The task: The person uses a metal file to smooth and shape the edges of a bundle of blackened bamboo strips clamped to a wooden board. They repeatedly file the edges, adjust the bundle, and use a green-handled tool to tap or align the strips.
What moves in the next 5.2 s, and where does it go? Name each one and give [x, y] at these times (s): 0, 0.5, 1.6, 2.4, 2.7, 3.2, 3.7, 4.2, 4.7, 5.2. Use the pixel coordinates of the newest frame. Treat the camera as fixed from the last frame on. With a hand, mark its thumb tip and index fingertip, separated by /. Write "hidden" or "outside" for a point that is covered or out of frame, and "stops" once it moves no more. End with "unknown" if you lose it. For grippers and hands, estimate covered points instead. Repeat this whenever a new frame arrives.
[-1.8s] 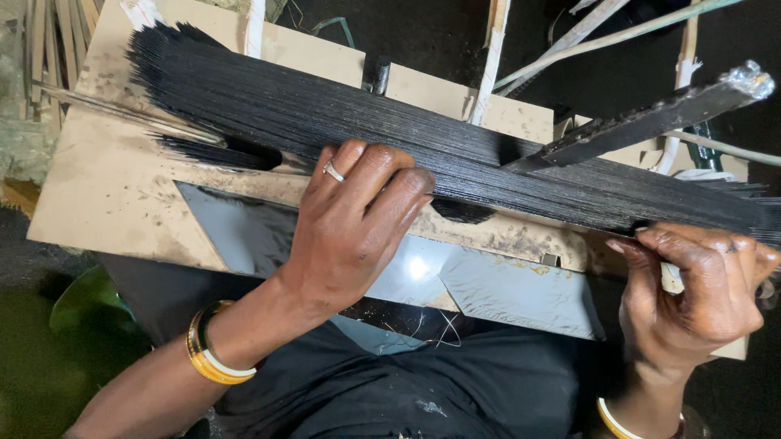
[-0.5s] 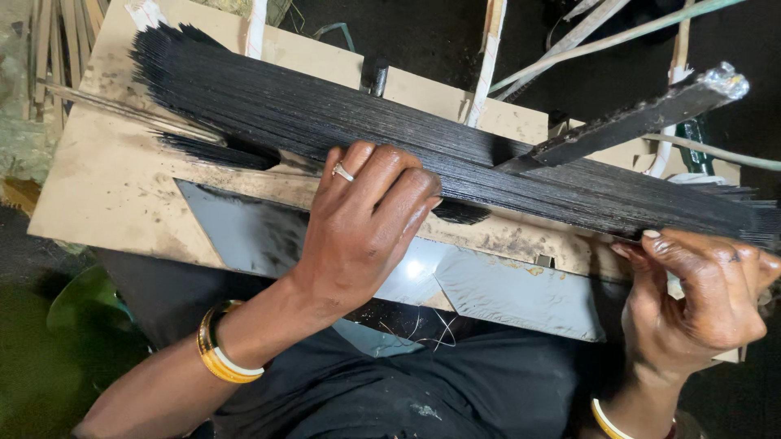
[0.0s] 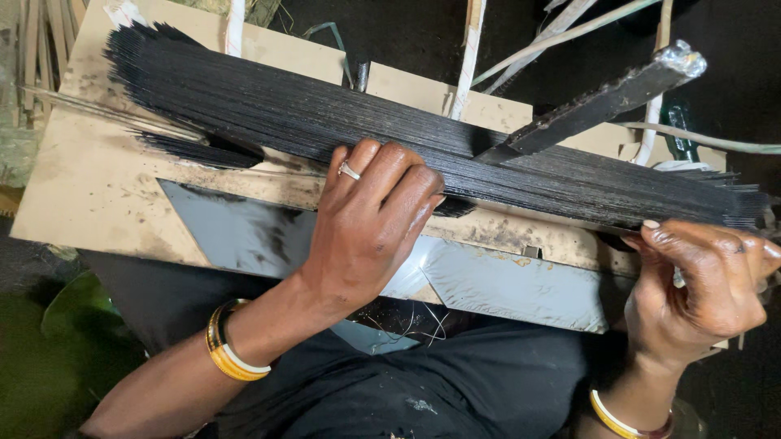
grey notched metal sheet: [409, 265] [409, 265] [409, 265] [409, 265] [409, 265] [409, 265] [409, 265] [399, 266] [389, 256] [419, 193]
left hand: [437, 199]/[432, 187] [400, 193]/[421, 173] [384, 181]/[395, 167] [331, 163]/[339, 163] [323, 171]/[325, 177] [331, 163]/[326, 177] [319, 174]/[327, 175] [404, 293]/[399, 222] [394, 305]/[396, 208] [397, 174]/[384, 189]
right hand: [647, 249]/[652, 247] [678, 254]/[676, 248] [681, 241]/[687, 242] [664, 252]/[660, 249] [656, 252]/[646, 248] [651, 250]/[645, 247] [648, 246]/[644, 238] [445, 301]/[469, 236] [486, 307]/[531, 242] [638, 238]/[649, 242]

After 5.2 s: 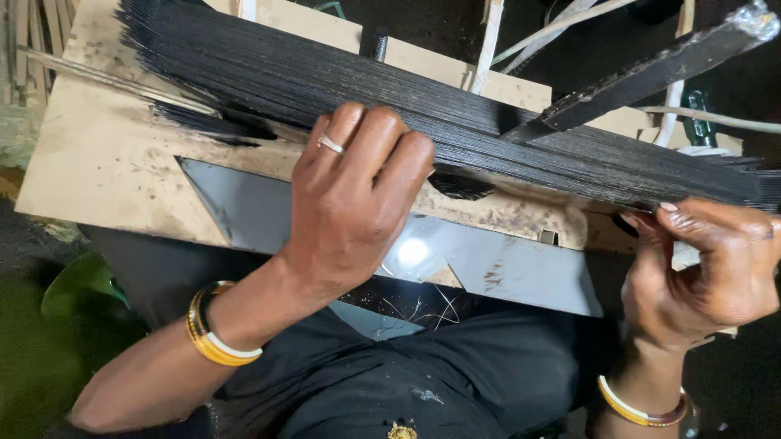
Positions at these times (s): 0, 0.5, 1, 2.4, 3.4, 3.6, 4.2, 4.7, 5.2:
grey notched metal sheet: [445, 171] [463, 167] hidden hidden hidden hidden hidden hidden hidden
grey notched metal sheet: [415, 246] [415, 246] [415, 246] [415, 246] [424, 230] [425, 231] [468, 211] [451, 163] [454, 174]
left hand: [419, 152]/[406, 167] [432, 148]/[440, 146] [301, 124]/[305, 123] [248, 131]/[249, 138] [416, 272]/[413, 198] [417, 273]/[413, 199] [481, 244]/[500, 219] [414, 166]/[403, 154] [414, 168]/[399, 159]
right hand: [654, 223]/[666, 227] [657, 219]/[665, 227] [634, 225]/[638, 232] [563, 203]/[568, 220] [460, 277]/[487, 214] [464, 274]/[483, 213] [549, 271]/[589, 236] [559, 207]/[583, 199] [575, 212]/[588, 223]

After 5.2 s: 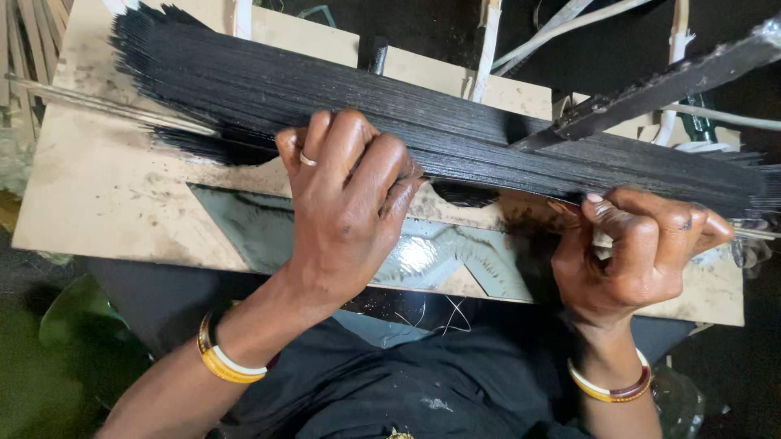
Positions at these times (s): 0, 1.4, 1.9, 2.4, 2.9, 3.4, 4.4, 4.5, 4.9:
long dark metal file: [653, 93] [709, 136] [646, 308] [643, 202] [669, 273] [740, 277] [613, 281] [610, 284] [643, 193]
left hand: [419, 178]/[406, 172] [432, 165]/[428, 164] [431, 158]/[430, 159] [433, 161]/[430, 160] [430, 164]/[426, 162] [427, 159]/[428, 163] [424, 165]/[421, 169] [421, 167]/[422, 170] [423, 171]/[427, 165]
right hand: [580, 212]/[594, 224] [674, 177]/[684, 166] [626, 283]/[635, 255] [622, 212]/[642, 192] [637, 247]/[658, 251] [719, 268]/[755, 267] [595, 242]/[609, 257] [589, 245]/[606, 260] [601, 197]/[615, 194]

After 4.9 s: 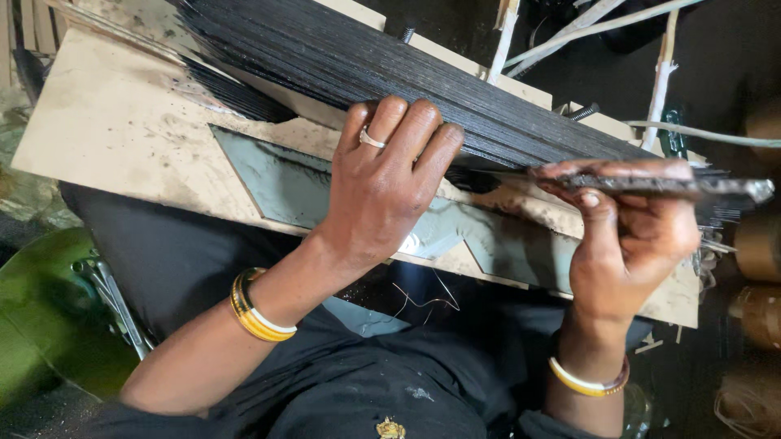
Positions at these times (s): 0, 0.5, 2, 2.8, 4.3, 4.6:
long dark metal file: [635, 184] [584, 253] [719, 153] stops
left hand: [436, 149]/[441, 142] [444, 155]/[438, 167] [436, 156]/[430, 163] [448, 154]/[438, 166] [292, 109]/[279, 95] [433, 233]/[424, 174]
right hand: [594, 190]/[609, 185] [572, 230]/[579, 231] [659, 237]/[701, 212] [658, 261]/[662, 258] [660, 241]/[656, 232] [489, 267]/[516, 210]

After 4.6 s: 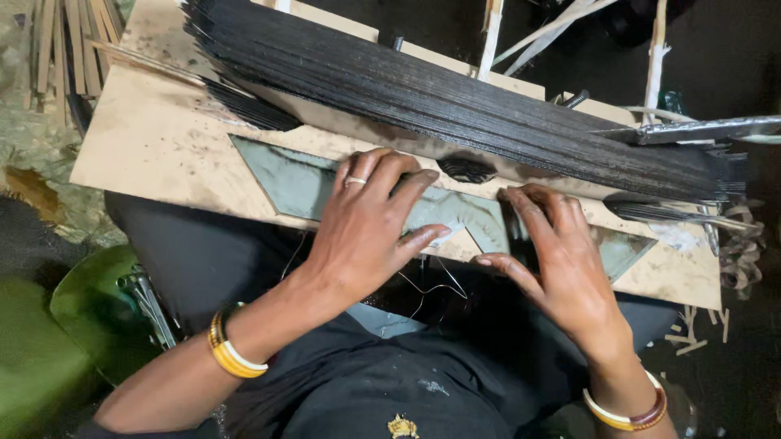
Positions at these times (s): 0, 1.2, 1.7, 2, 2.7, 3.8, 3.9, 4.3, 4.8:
long dark metal file: [693, 132] [693, 132] [693, 132] [665, 137] [706, 101] [629, 174] [612, 205] [594, 251] [660, 251]
grey notched metal sheet: [445, 210] [458, 159] [474, 147] [475, 148] [481, 150] [479, 149] [479, 148] [475, 153] [477, 155]
left hand: [436, 225]/[423, 170] [446, 157]/[446, 134] [464, 154]/[459, 135] [466, 151]/[461, 138] [470, 150]/[465, 133] [461, 144]/[467, 132] [460, 146]/[467, 134] [449, 156]/[462, 151] [447, 164]/[458, 157]
right hand: [494, 256]/[516, 199] [582, 221]/[604, 206] [643, 172]/[667, 143] [708, 157]/[697, 128] [725, 116]/[725, 112] [643, 178]/[620, 169] [629, 203]/[613, 198] [612, 240]/[609, 240] [684, 256]/[681, 245]

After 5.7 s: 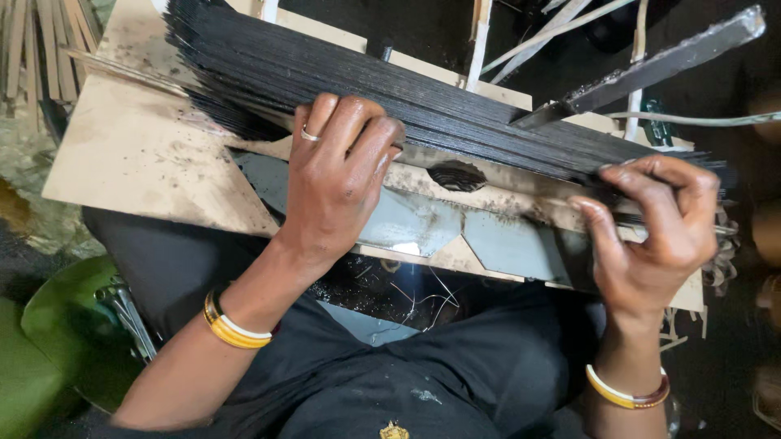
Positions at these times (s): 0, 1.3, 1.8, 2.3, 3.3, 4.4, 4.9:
grey notched metal sheet: [445, 156] [460, 167] [444, 161] hidden hidden hidden hidden
grey notched metal sheet: [439, 227] [439, 227] [439, 227] [439, 227] [458, 237] [473, 234] [467, 183]
left hand: [395, 148]/[395, 133] [420, 154]/[411, 167] [425, 152]/[418, 150] [332, 123]/[322, 141] [468, 273]/[481, 204] [499, 244]/[509, 234] [442, 176]/[461, 166]
right hand: [579, 187]/[618, 170] [601, 205]/[603, 213] [600, 201]/[604, 210] [646, 213]/[651, 224] [516, 263]/[565, 234] [561, 274]/[601, 242] [560, 236]/[585, 223]

